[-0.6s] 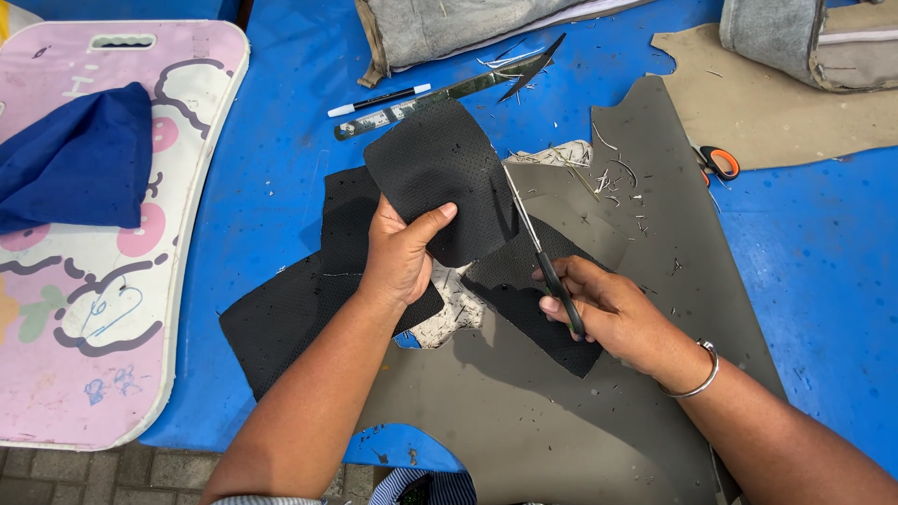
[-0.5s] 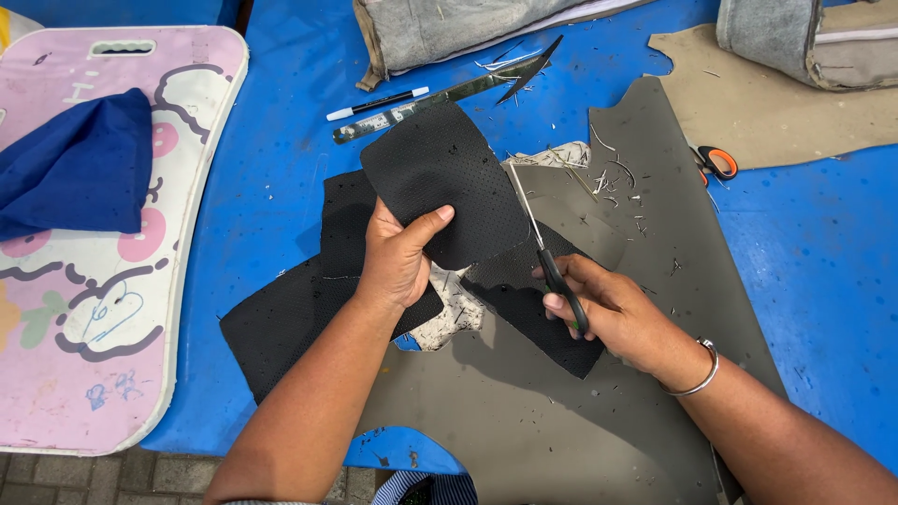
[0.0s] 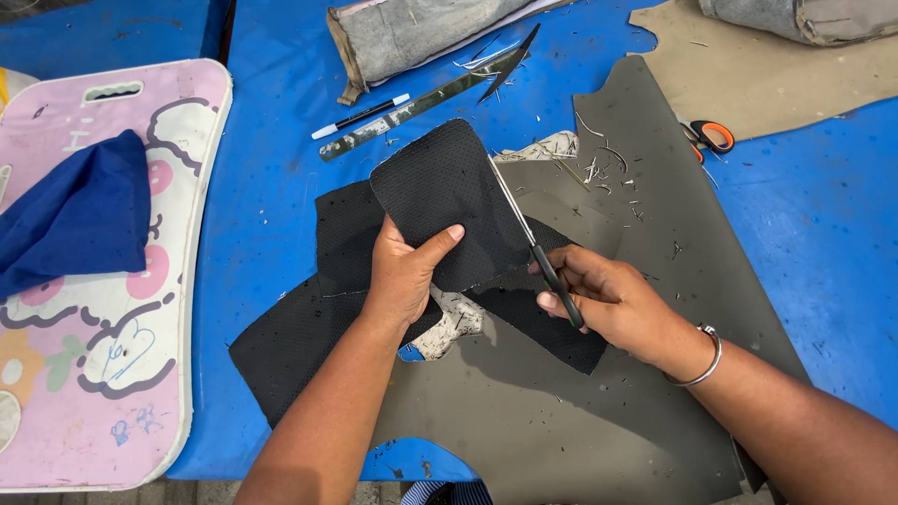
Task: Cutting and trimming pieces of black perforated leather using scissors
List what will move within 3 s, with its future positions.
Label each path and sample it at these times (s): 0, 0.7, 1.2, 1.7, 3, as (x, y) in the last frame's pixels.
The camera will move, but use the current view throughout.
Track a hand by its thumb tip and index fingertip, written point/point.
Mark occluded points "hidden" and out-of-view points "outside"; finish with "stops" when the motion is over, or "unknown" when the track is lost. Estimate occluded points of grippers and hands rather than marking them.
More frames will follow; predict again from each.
black perforated leather piece with rounded corners: (450, 205) (448, 210) (460, 220) (470, 230) (446, 220)
left hand: (460, 229)/(430, 194) (461, 235)/(433, 199) (474, 244)/(453, 204) (485, 254)/(472, 215) (457, 243)/(433, 200)

